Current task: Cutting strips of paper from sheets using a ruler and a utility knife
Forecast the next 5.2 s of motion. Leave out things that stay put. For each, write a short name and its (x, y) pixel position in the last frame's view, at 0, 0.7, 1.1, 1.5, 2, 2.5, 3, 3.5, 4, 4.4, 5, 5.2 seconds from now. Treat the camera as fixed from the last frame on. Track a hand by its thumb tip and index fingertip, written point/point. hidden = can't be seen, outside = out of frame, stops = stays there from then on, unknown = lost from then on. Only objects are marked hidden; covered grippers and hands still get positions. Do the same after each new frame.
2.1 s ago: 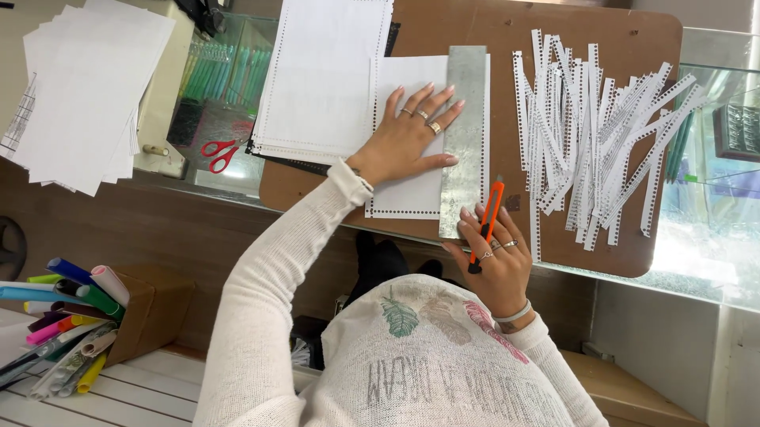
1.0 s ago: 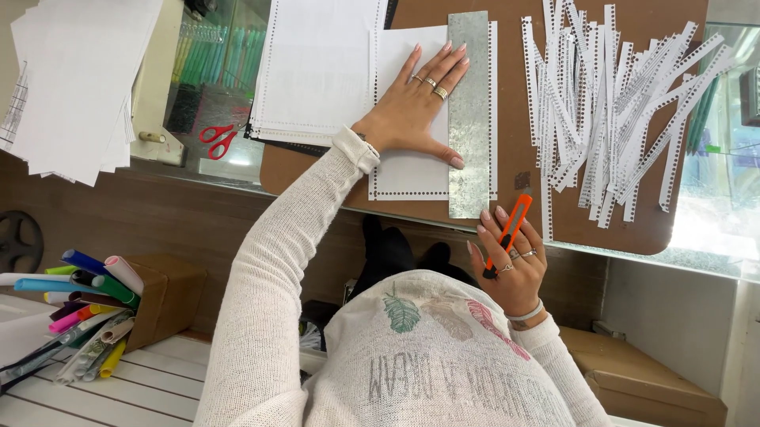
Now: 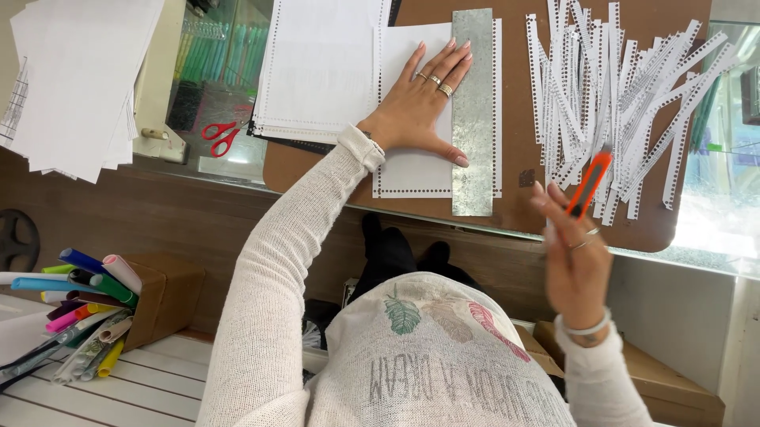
orange utility knife: (588, 190) (511, 41) (510, 40) (502, 77) (495, 179) (501, 229) (517, 211) (552, 217) (511, 214) (500, 238) (657, 279) (590, 249)
metal ruler: (473, 113) (477, 115) (478, 117) (475, 116) (472, 114) (472, 113) (473, 109) (470, 112) (470, 117) (471, 146) (573, 145) (518, 138)
white sheet with perforated edges: (435, 110) (435, 110) (435, 110) (435, 110) (435, 110) (435, 110) (435, 110) (435, 110) (435, 110) (430, 114) (419, 75) (403, 102)
perforated paper strip: hidden hidden hidden hidden (497, 107) (497, 107) (497, 101) (533, 96) hidden hidden hidden hidden
left hand: (468, 169)/(472, 55) (472, 177)/(480, 59) (471, 180)/(485, 63) (468, 178)/(483, 60) (465, 177)/(480, 60) (468, 176)/(480, 55) (472, 168)/(506, 94) (524, 146)/(536, 124) (502, 96)/(527, 31) (426, 100)/(414, 23) (349, 51)/(336, 15) (326, 104)/(326, 69)
right hand: (540, 229)/(534, 201) (512, 58)/(513, 26) (513, 57)/(507, 41) (505, 97)/(503, 66) (498, 213)/(501, 174) (508, 263)/(510, 222) (531, 231)/(521, 202) (553, 259)/(539, 231) (461, 235)/(478, 216) (481, 237)/(479, 243) (619, 267)/(606, 270) (548, 241)/(540, 240)

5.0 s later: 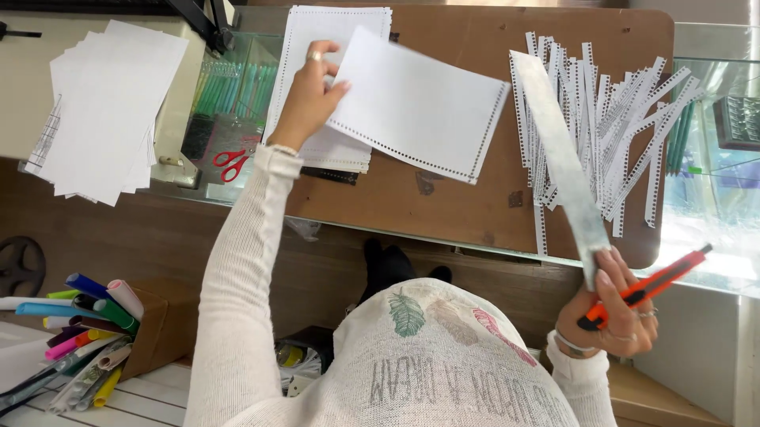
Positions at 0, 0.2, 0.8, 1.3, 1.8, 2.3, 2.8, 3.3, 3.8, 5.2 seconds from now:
orange utility knife: (644, 288) (580, 261) (488, 227) (486, 222) (492, 221) (492, 223) (492, 220) (577, 166) (486, 74) (470, 97)
metal ruler: (560, 166) (509, 160) (450, 151) (449, 147) (452, 145) (451, 141) (451, 139) (450, 140) (458, 140) (457, 142)
white sheet with perforated edges: (416, 104) (401, 128) (400, 130) stops
left hand: (352, 85)/(341, 53) (331, 131)/(331, 100) (363, 160)/(361, 132) (437, 155)/(424, 108) (459, 159)/(449, 97) (458, 170)/(445, 97) (460, 172)/(446, 96) (460, 172)/(445, 96) (465, 170)/(449, 95) (462, 180)/(452, 94)
right hand: (609, 279)/(596, 280) (540, 254)/(533, 253) (470, 243)/(477, 242) (454, 234)/(469, 233) (449, 232)/(467, 231) (448, 232)/(466, 228) (450, 230)/(467, 227) (564, 208)/(583, 159) (494, 90)/(489, 62) (482, 116)/(478, 95)

